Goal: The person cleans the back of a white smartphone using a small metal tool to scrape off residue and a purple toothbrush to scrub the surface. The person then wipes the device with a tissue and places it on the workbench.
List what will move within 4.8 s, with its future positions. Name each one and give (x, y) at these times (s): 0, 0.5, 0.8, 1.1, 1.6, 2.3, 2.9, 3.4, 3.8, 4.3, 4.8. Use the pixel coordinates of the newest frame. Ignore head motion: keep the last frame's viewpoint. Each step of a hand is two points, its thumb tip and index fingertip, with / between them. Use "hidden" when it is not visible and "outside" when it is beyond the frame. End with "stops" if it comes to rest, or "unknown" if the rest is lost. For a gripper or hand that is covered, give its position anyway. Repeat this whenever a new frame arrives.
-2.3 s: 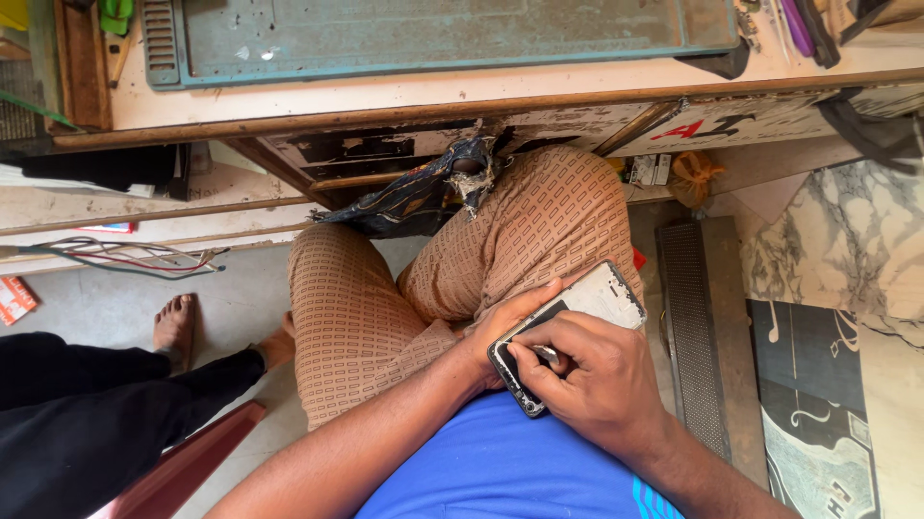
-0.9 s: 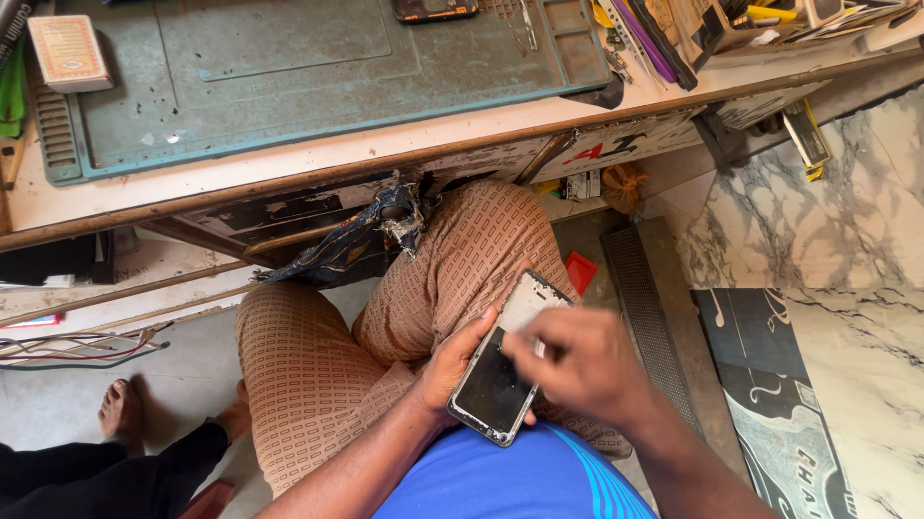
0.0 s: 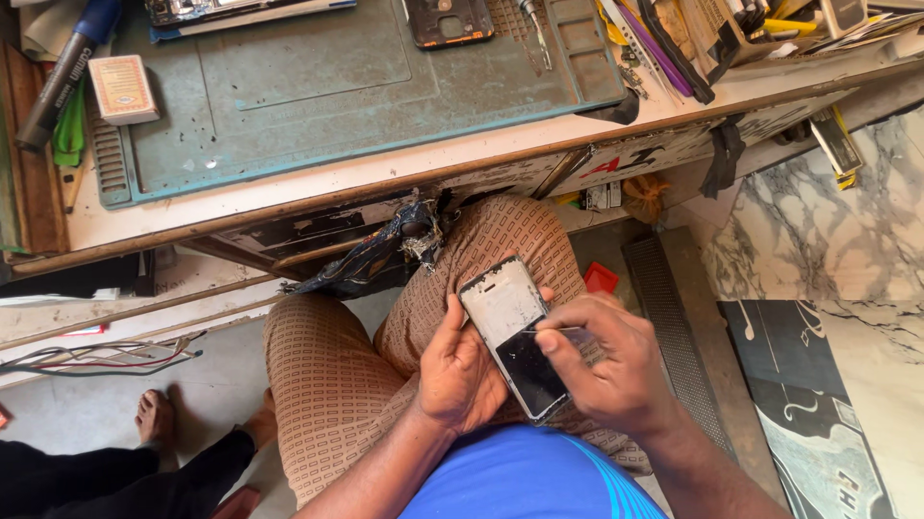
white and black smartphone frame: (517, 339) (508, 354) (508, 355) (512, 355) (518, 354) (511, 352) (498, 336) (512, 380) (509, 345) stops
small metal scraper blade: (556, 332) (497, 337) (493, 335) (498, 330) (528, 299) (510, 322) (583, 306) (557, 306) (499, 396) (486, 386) (488, 386)
left hand: (449, 296)/(519, 276) (434, 294)/(518, 282) (443, 294)/(520, 283) (450, 294)/(522, 282) (461, 302)/(520, 286) (453, 303)/(512, 284) (423, 306)/(483, 252) (470, 305)/(559, 329) (474, 309)/(511, 334) stops
right hand: (541, 339)/(544, 329) (472, 338)/(478, 323) (470, 335)/(475, 322) (478, 330)/(482, 317) (507, 289)/(517, 289) (482, 307)/(491, 316) (554, 307)/(559, 299) (530, 322)/(531, 307) (468, 398)/(471, 381) (453, 393)/(458, 374) (452, 393)/(456, 374)

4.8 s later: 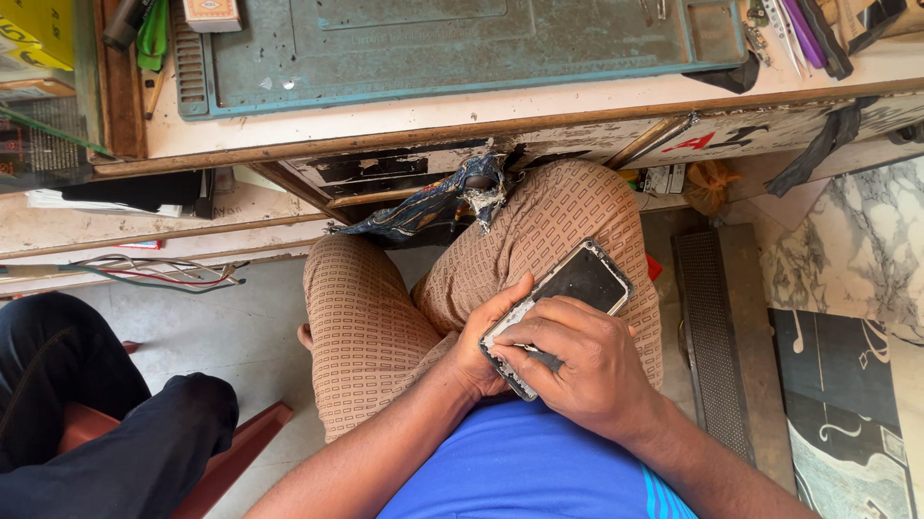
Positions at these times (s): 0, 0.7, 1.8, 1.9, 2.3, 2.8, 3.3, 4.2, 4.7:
small metal scraper blade: (537, 355) (563, 322) (567, 309) (548, 331) (523, 373) (532, 361) (571, 304) (640, 275) (593, 290)
left hand: (521, 275)/(556, 310) (515, 271)/(557, 303) (508, 277)/(565, 312) (508, 276)/(562, 318) (514, 275)/(555, 298) (515, 274)/(551, 302) (513, 273)/(563, 300) (536, 320)/(553, 225) (465, 256)/(547, 232)
right hand: (499, 356)/(505, 337) (536, 314)/(539, 301) (545, 299)/(551, 290) (530, 323)/(538, 315) (492, 374)/(502, 362) (497, 358)/(505, 344) (545, 300)/(551, 287) (602, 261)/(611, 253) (559, 289)/(567, 271)

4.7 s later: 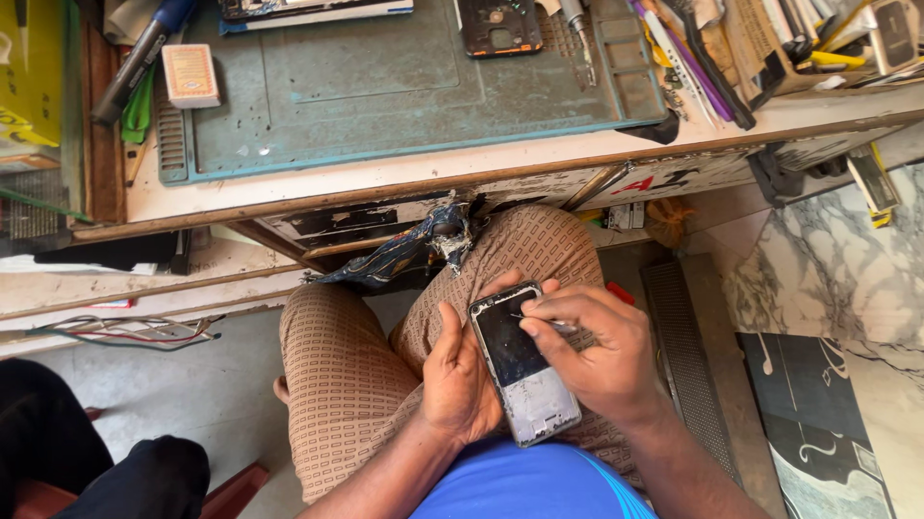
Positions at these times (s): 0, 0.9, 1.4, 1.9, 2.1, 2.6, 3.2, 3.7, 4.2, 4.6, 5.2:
small metal scraper blade: (557, 326) (510, 335) (511, 334) (523, 326) (527, 327) (550, 316) (557, 311) (572, 308) (593, 279) (588, 267) (575, 89)
left hand: (440, 299)/(515, 274) (457, 306)/(526, 281) (459, 306)/(526, 280) (460, 309)/(523, 283) (458, 307)/(526, 284) (459, 307)/(528, 284) (460, 310)/(529, 289) (455, 306)/(527, 280) (431, 299)/(507, 266) (434, 299)/(512, 269) (470, 306)/(528, 274)
right hand: (527, 326)/(532, 309) (485, 330)/(489, 319) (484, 331)/(490, 319) (494, 316)/(509, 313) (501, 316)/(518, 315) (523, 305)/(534, 300) (531, 293)/(545, 299) (545, 298)/(548, 299) (588, 282)/(576, 259) (581, 269)/(574, 251) (657, 26)/(663, 6)

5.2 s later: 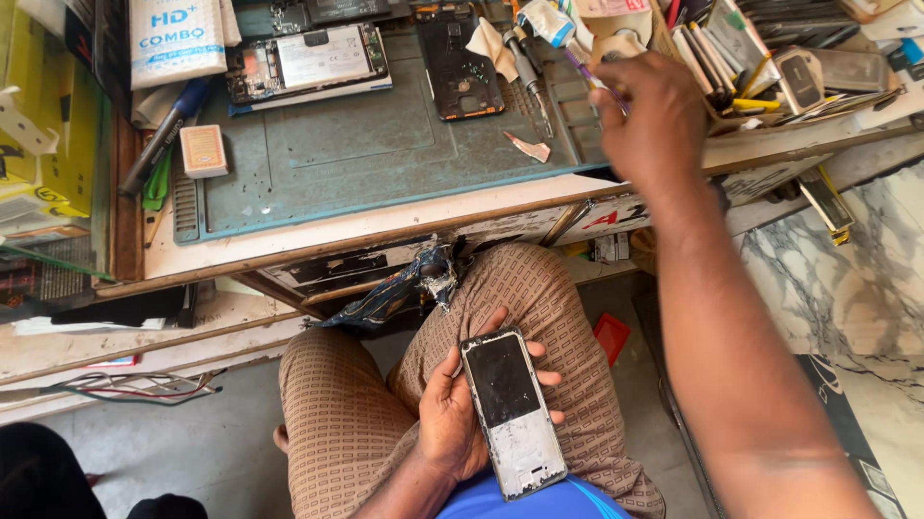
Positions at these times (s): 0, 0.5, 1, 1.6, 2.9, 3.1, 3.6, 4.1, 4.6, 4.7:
purple toothbrush: (595, 82) (595, 94) (585, 83) (554, 208) (592, 337) (583, 321) (575, 323) (533, 344) (536, 392) (533, 354)
left hand: (454, 342)/(506, 310) (447, 340)/(498, 306) (444, 335)/(495, 302) (449, 338)/(502, 304) (462, 336)/(519, 310) (462, 334)/(520, 308) (465, 334)/(513, 301) (444, 343)/(514, 309) (412, 343)/(524, 312) (416, 348)/(522, 324)
right hand: (592, 93)/(596, 78) (617, 96)/(622, 87) (605, 96)/(611, 87) (591, 227)/(585, 217) (585, 343)/(592, 333) (590, 335)/(595, 324) (578, 334)/(579, 317) (544, 355)/(548, 349) (534, 404)/(537, 396) (536, 380)/(541, 372)

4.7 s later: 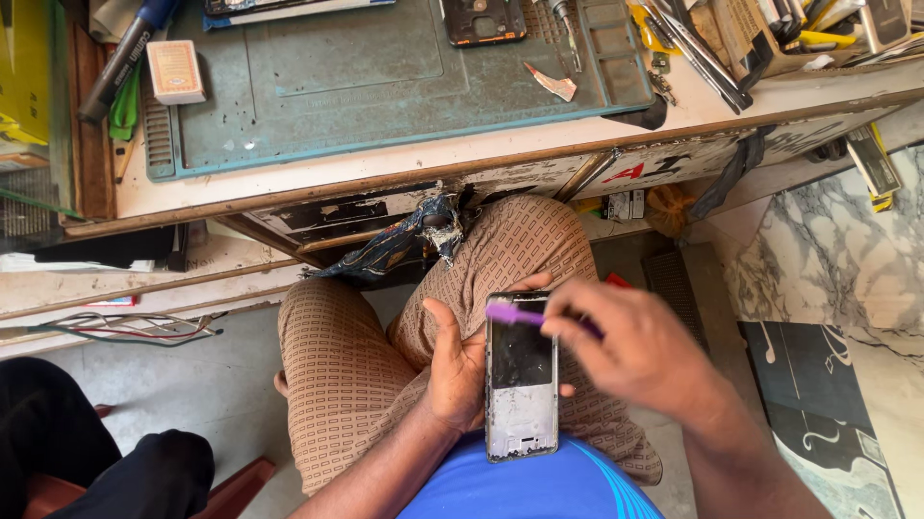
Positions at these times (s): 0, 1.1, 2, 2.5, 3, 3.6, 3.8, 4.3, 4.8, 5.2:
white and black smartphone frame: (521, 376) (517, 375) (510, 371) (506, 360) (484, 335) (471, 316) stops
purple toothbrush: (553, 320) (542, 443) (607, 379) (595, 368) (554, 417) (566, 387) (568, 391) (544, 413) (550, 426) (540, 465)
left hand: (420, 303)/(535, 282) (423, 300)/(535, 284) (456, 299)/(528, 276) (446, 288)/(513, 264) (408, 284)/(469, 242) (386, 275)/(444, 223) (381, 273)/(441, 218) (385, 267)/(446, 214) (388, 259)/(453, 211) (378, 250)/(450, 202)
right hand: (549, 344)/(555, 335) (539, 430)/(541, 415) (603, 388)/(613, 379) (597, 383)/(607, 373) (560, 431)/(576, 423) (559, 401)/(569, 396) (545, 407)/(553, 409) (540, 418)/(560, 415) (557, 429)/(567, 423) (551, 471)/(565, 459)

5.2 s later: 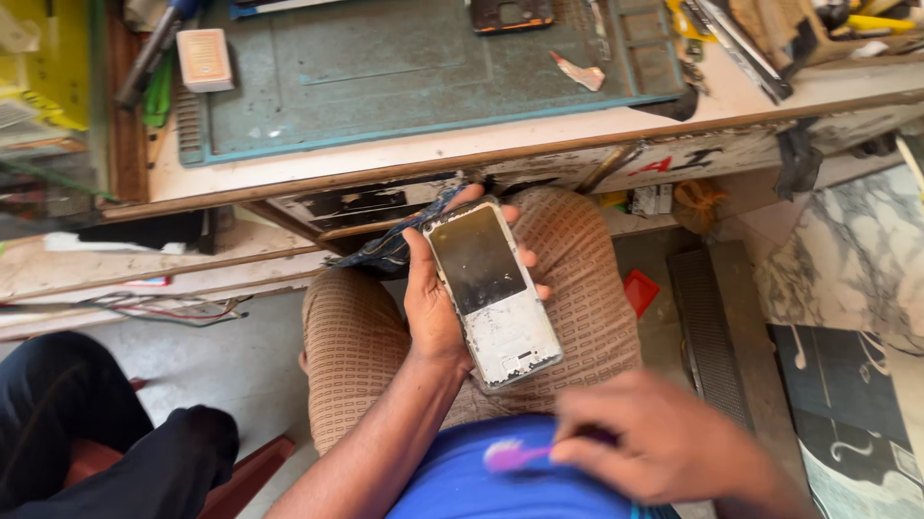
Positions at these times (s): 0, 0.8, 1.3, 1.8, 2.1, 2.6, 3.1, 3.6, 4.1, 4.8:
white and black smartphone frame: (492, 294) (481, 316) (480, 305) (516, 328) (519, 334) (515, 331) (517, 355) (524, 361) (531, 356) (532, 359)
small metal scraper blade: (579, 72) (579, 72) (579, 72) (579, 72) (579, 72) (579, 72) (583, 74) (586, 233) (583, 274) (586, 282)
purple toothbrush: (556, 451) (623, 300) (594, 304) (725, 121) (700, 14) (684, 40) stops
left hand: (403, 231)/(475, 186) (352, 249)/(471, 184) (351, 244)/(474, 180) (409, 250)/(520, 213) (415, 254)/(528, 221) (416, 251)/(523, 222) (453, 257)/(551, 246) (454, 264)/(558, 252) (493, 271)/(579, 311) (492, 272)/(566, 265)
right hand: (567, 459)/(581, 447) (617, 317)/(619, 299) (582, 315)/(584, 294) (709, 157)/(731, 108) (682, 18)/(702, 5) (613, 31)/(609, 19) (579, 70)/(595, 63) (575, 247)/(570, 219) (562, 279)/(555, 261) (561, 286)/(560, 271)

